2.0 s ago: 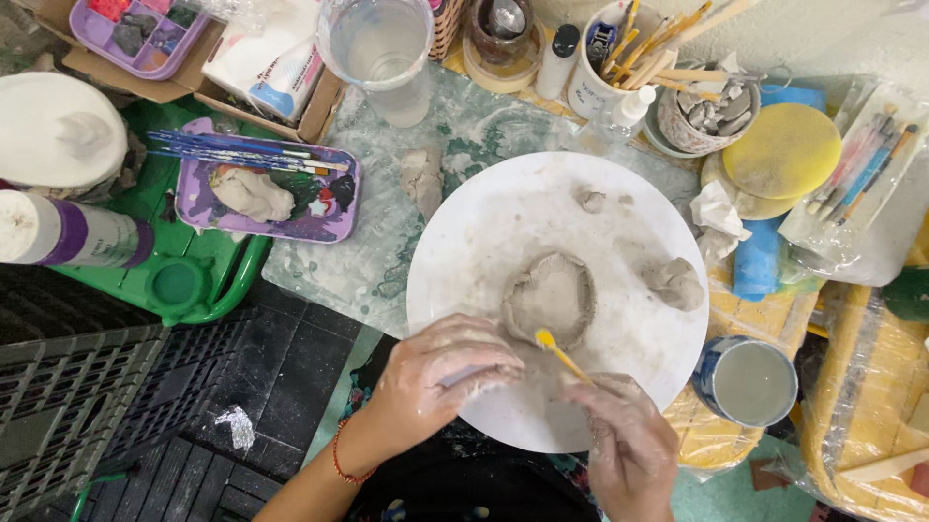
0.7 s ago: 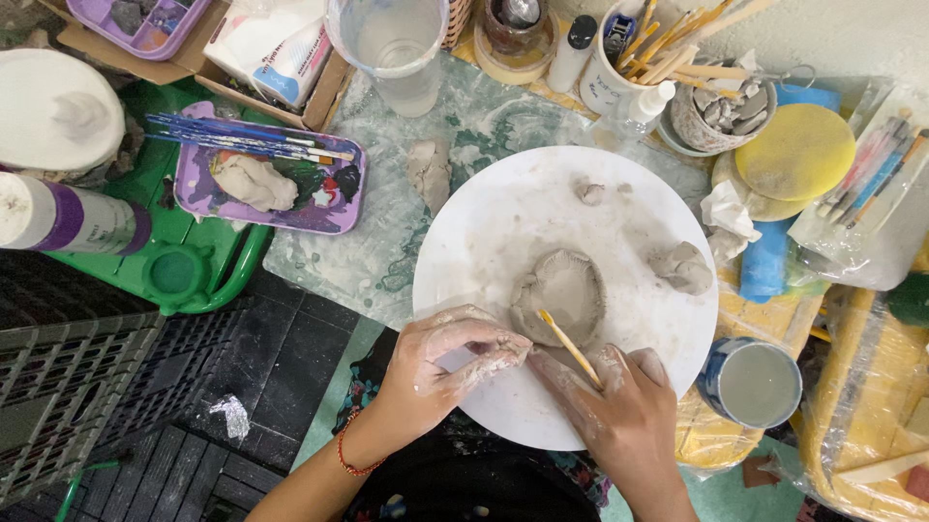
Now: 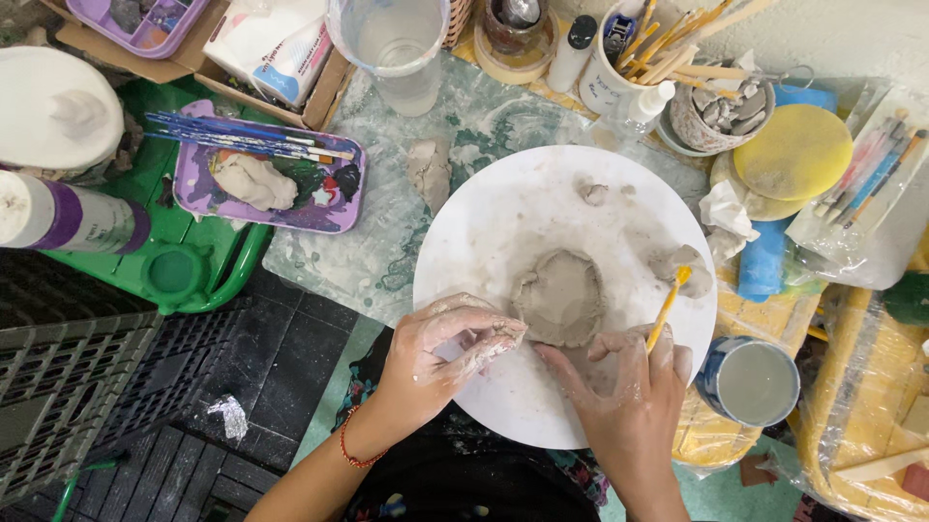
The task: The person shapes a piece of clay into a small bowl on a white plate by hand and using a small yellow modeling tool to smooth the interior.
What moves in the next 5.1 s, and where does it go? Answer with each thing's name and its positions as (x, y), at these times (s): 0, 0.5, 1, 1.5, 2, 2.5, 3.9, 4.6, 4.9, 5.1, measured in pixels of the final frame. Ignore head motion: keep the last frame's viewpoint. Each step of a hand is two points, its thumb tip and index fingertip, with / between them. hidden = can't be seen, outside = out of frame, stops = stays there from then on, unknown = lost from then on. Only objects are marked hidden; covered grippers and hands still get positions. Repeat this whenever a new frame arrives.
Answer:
yellow modeling tool: (665, 312) (727, 365) (780, 411) (589, 382) (623, 374) (617, 371) (665, 407) (599, 472) (620, 392) (598, 385)
left hand: (506, 344)/(516, 324) (490, 299)/(492, 279) (470, 282)/(469, 282) (506, 288)/(493, 279) (506, 285)/(493, 281) (509, 283)/(492, 280) (469, 279)/(472, 276) (562, 417)/(578, 406) (537, 339)/(545, 303) (519, 308)/(525, 273)
right hand: (546, 356)/(599, 356) (807, 476)/(831, 445) (777, 427)/(791, 413) (593, 395)/(607, 388) (627, 383)/(639, 376) (622, 377)/(632, 371) (689, 406)/(699, 402) (575, 410)/(596, 411) (601, 376)/(613, 362) (592, 380)/(597, 352)

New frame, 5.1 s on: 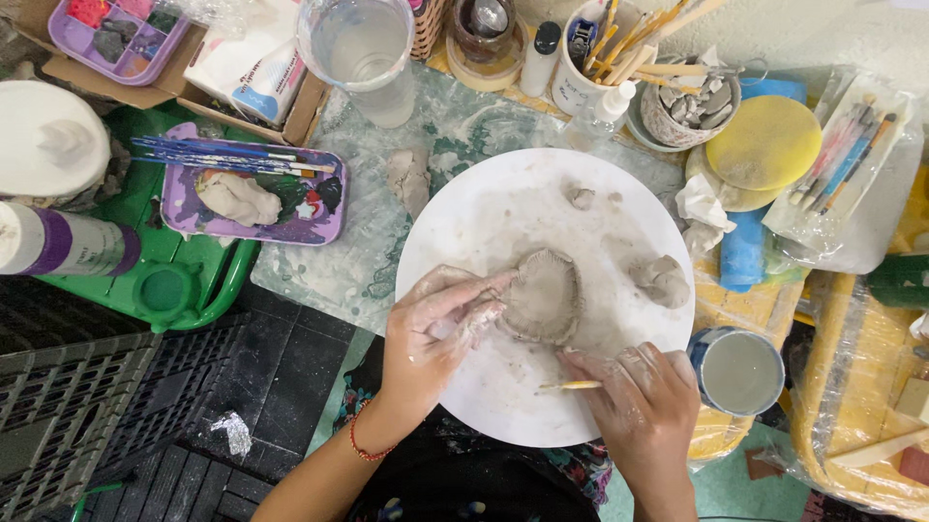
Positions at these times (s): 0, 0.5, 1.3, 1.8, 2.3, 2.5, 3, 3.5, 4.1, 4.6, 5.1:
yellow modeling tool: (581, 384) (580, 374) (637, 355) (587, 361) (585, 363) (591, 361) (602, 358) (614, 362) (579, 372) (566, 381) (583, 391)
left hand: (498, 312)/(502, 277) (487, 301)/(490, 269) (485, 277)/(484, 252) (494, 270)/(495, 249) (497, 266)/(492, 249) (497, 266)/(492, 249) (493, 268)/(491, 249) (492, 269)/(490, 247) (495, 267)/(490, 250) (493, 270)/(490, 254) (491, 275)/(489, 256)
right hand: (576, 380)/(577, 351) (572, 374)/(573, 360) (632, 359)/(661, 346) (591, 383)/(582, 358) (591, 378)/(592, 366) (605, 386)/(606, 368) (612, 374)/(611, 361) (619, 371)/(624, 363) (583, 384)/(590, 375) (569, 390)/(581, 385) (573, 393)/(592, 390)

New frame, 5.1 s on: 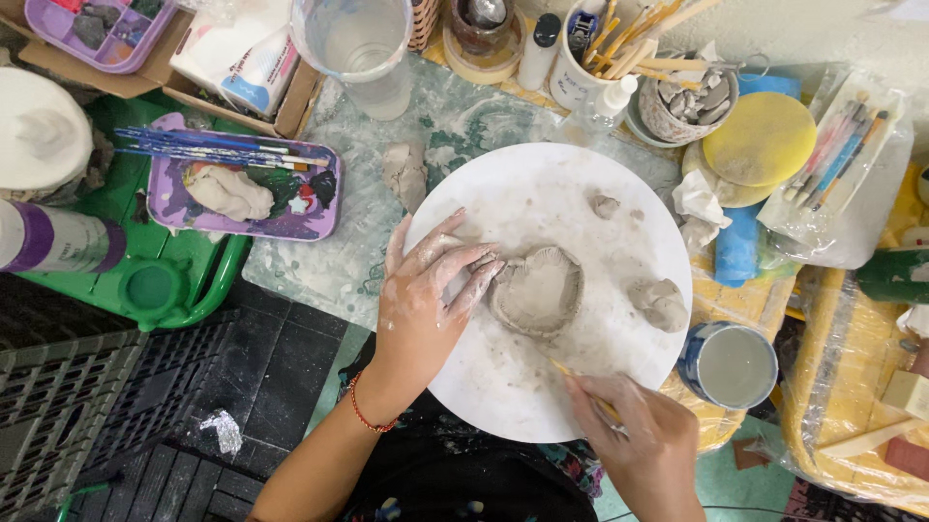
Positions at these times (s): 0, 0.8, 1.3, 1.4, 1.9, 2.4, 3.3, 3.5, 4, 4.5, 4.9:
yellow modeling tool: (584, 389) (601, 335) (632, 301) (646, 311) (573, 373) (618, 358) (570, 444) (567, 444) (566, 378) (589, 371) (588, 389)
left hand: (493, 273)/(491, 254) (492, 273)/(492, 254) (489, 272)/(491, 251) (487, 276)/(489, 252) (489, 278)/(487, 251) (483, 273)/(488, 238) (541, 407)/(545, 384) (524, 404)/(530, 386) (496, 318)/(489, 293) (499, 315)/(492, 290) (498, 285)/(491, 268)
right hand: (574, 391)/(593, 388) (619, 349)/(621, 330) (632, 317)/(645, 294) (665, 331)/(678, 305) (576, 388)/(586, 372) (620, 369)/(628, 355) (557, 412)/(583, 398) (558, 416)/(574, 400) (572, 387)/(572, 379) (583, 376)/(591, 356) (597, 406)/(617, 393)

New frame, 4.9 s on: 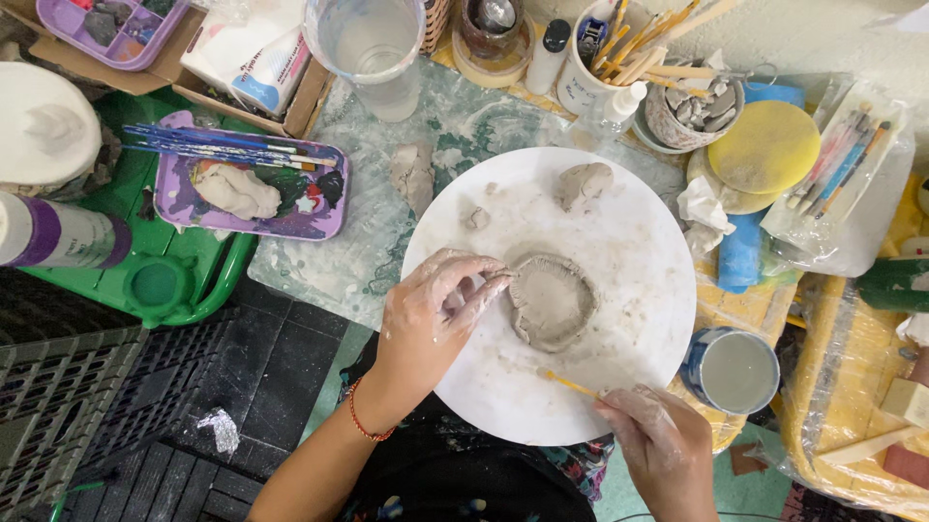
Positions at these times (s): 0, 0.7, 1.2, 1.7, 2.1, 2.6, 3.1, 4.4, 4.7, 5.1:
yellow modeling tool: (588, 391) (620, 376) (601, 375) (584, 382) (581, 385) (603, 424) (584, 456) (581, 373) (610, 376) (594, 376)
left hand: (502, 287)/(495, 269) (500, 274)/(491, 256) (503, 278)/(494, 258) (505, 287)/(496, 270) (510, 299)/(504, 276) (525, 373)/(539, 347) (524, 413)/(529, 398) (500, 275)/(489, 257) stops
right hand: (597, 409)/(617, 396) (628, 385)/(642, 387) (605, 384)/(621, 382) (578, 385)/(602, 391) (574, 389)/(597, 395) (622, 413)/(621, 416) (547, 416)/(571, 413) (586, 387)/(594, 381) (618, 390)/(625, 382) (600, 388)/(609, 382)

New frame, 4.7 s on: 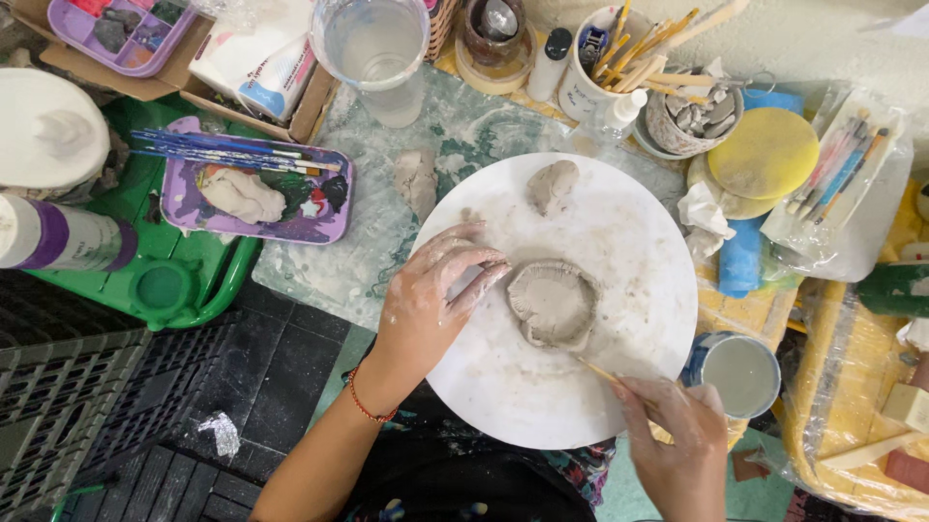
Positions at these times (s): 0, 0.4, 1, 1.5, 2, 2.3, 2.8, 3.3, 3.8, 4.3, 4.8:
yellow modeling tool: (613, 380) (596, 379) (625, 373) (630, 384) (630, 375) (579, 382) (587, 372) (590, 368) (591, 389) (590, 372) (606, 360)
left hand: (500, 275)/(489, 257) (498, 276)/(489, 256) (495, 272)/(486, 256) (486, 280)/(477, 267) (484, 276)/(474, 265) (486, 270)/(476, 259) (489, 274)/(479, 263) (487, 274)/(478, 260) (490, 299)/(480, 284) (450, 275)/(440, 258) (466, 242)/(467, 223)
right hand: (620, 393)/(627, 386) (602, 391)/(611, 386) (636, 387)/(640, 379) (627, 386)/(633, 380) (632, 378)/(638, 372) (584, 394)/(597, 390) (585, 378)/(596, 382) (590, 378)/(603, 378) (598, 403)/(607, 392) (594, 377)/(600, 382) (605, 364)/(609, 363)

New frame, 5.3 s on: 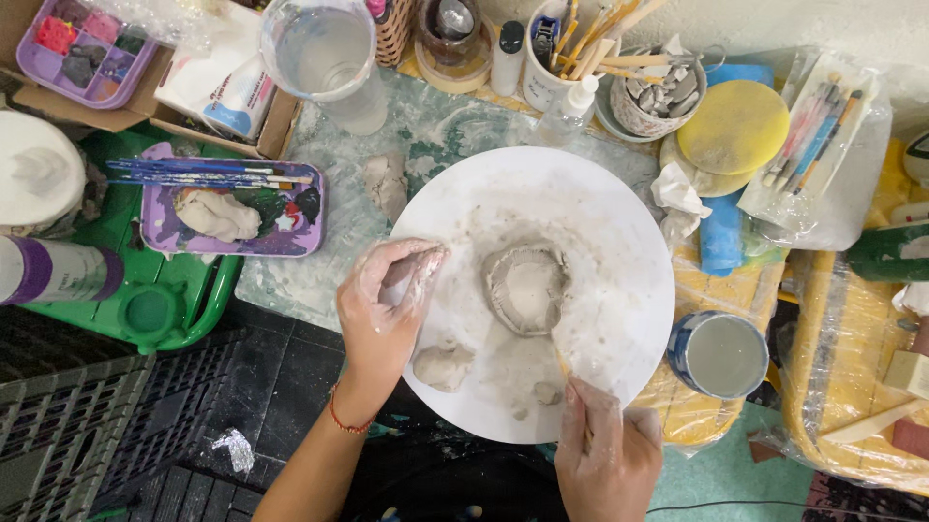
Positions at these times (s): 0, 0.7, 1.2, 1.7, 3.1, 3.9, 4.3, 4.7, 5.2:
yellow modeling tool: (568, 371) (584, 365) (589, 363) (615, 370) (623, 362) (642, 351) (617, 375) (675, 373) (673, 367)
small gray clay bowl: (525, 289) (524, 286) (524, 285) (525, 283) (527, 295) (527, 295) (527, 295) (527, 295) (542, 298)
left hand: (436, 262)/(427, 245) (438, 266)/(429, 257) (444, 277)/(433, 267) (459, 277)/(449, 267) (445, 284)/(445, 260) (580, 334)/(591, 285) (602, 375)/(607, 349) (569, 339)/(550, 303) (577, 308)/(581, 297)
right hand: (572, 390)/(576, 386) (593, 380)/(595, 377) (598, 376)/(600, 375) (616, 370)/(621, 374) (649, 381)/(646, 374) (668, 376)/(672, 360) (632, 393)/(649, 387) (695, 398)/(706, 395) (689, 394)/(695, 388)

